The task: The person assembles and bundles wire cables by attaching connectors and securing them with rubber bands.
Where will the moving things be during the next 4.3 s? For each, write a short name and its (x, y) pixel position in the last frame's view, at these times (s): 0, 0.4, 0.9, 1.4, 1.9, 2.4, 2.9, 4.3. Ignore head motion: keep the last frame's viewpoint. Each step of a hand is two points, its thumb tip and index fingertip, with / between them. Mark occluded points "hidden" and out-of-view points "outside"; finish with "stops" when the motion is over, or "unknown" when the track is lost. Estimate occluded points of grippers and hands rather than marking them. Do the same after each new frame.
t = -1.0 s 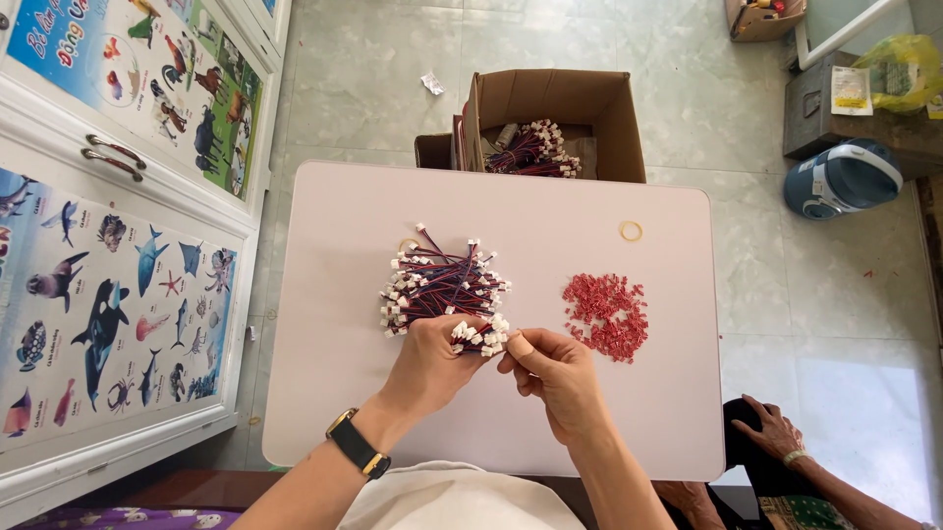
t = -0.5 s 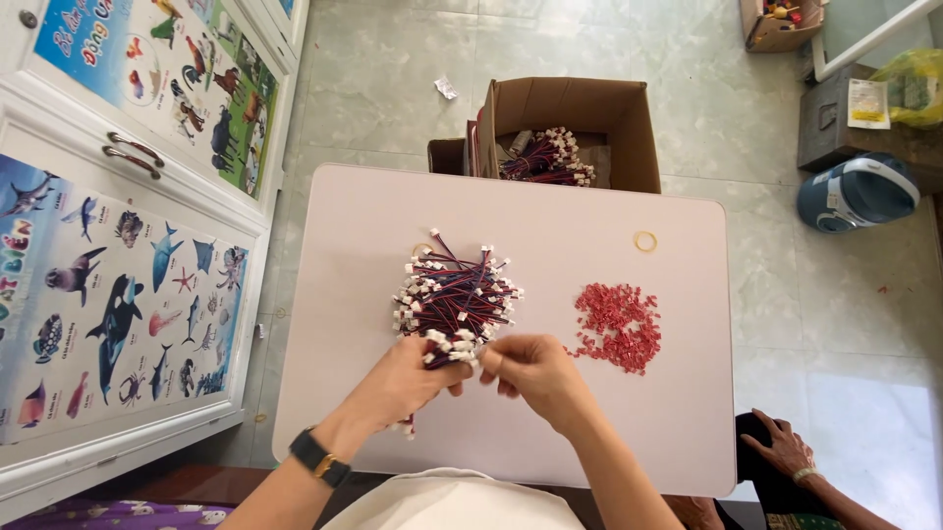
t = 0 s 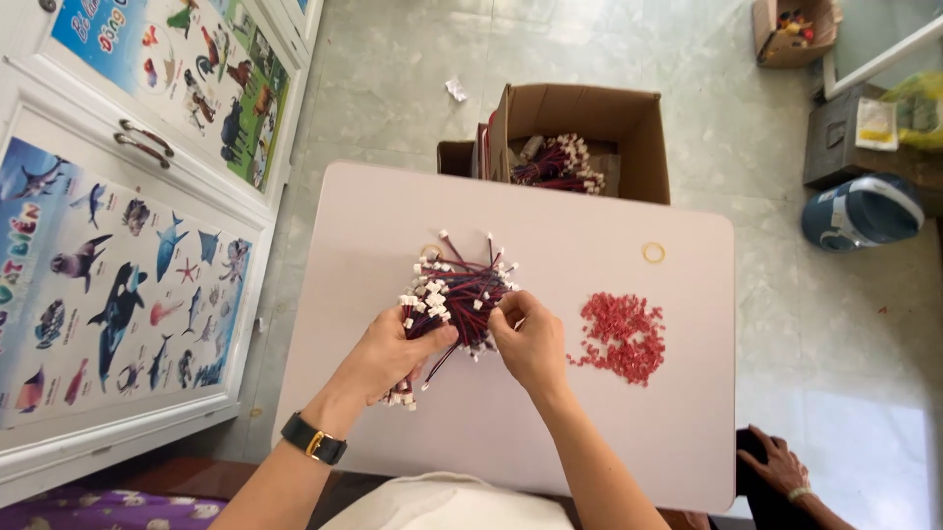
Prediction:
bundle of red and blue wires with white connectors: (423, 319) (459, 325) (600, 351) (578, 355) (526, 351) (504, 365) (494, 356) (486, 348)
single red and blue wire with white connectors: (491, 253) (501, 259) (570, 275) (570, 329) (543, 361) (529, 366) (520, 359) hidden
left hand: (452, 329)/(444, 344) (487, 336)/(476, 344) (578, 360)/(585, 349) (580, 374)/(580, 363) (536, 361)/(546, 341) (524, 373)/(529, 361) (520, 365)/(520, 359) (498, 362)/(493, 368)
right hand: (499, 308)/(503, 312) (511, 247)/(496, 242) (617, 297)/(617, 295) (631, 345)/(627, 336) (565, 360)/(576, 337) (549, 364)/(536, 368) (539, 360)/(527, 364) (571, 382)/(560, 376)

